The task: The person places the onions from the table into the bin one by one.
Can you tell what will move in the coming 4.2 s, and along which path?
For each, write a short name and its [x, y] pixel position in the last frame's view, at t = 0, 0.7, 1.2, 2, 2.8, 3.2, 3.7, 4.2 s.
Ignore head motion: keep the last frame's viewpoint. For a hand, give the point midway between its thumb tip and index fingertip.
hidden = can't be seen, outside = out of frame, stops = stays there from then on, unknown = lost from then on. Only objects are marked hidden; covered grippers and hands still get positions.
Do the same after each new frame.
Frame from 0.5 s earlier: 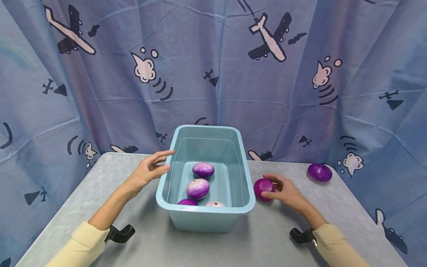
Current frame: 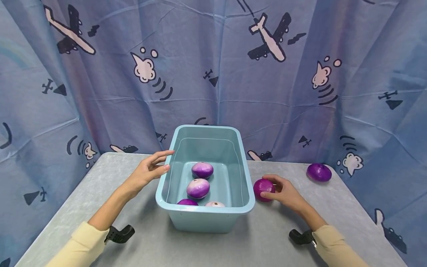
magenta onion: [264, 190] [265, 187] [270, 179] [275, 157] [252, 151] [236, 153] [212, 173] [212, 173]
right hand: [269, 185] [273, 182] [280, 173] [286, 152] [264, 146] [248, 148] [249, 151] [260, 158]

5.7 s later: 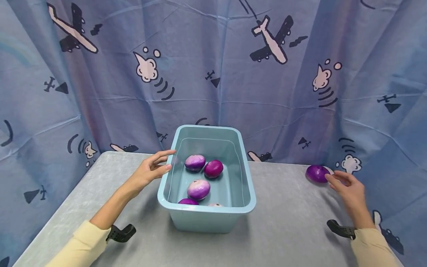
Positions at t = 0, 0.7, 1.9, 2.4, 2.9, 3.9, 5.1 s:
purple onion: [318, 174] [318, 174] [318, 174] [318, 172] [310, 172] [286, 161] [255, 155]
right hand: [334, 174] [332, 171] [323, 171] [323, 170] [317, 170] [294, 160] [265, 154]

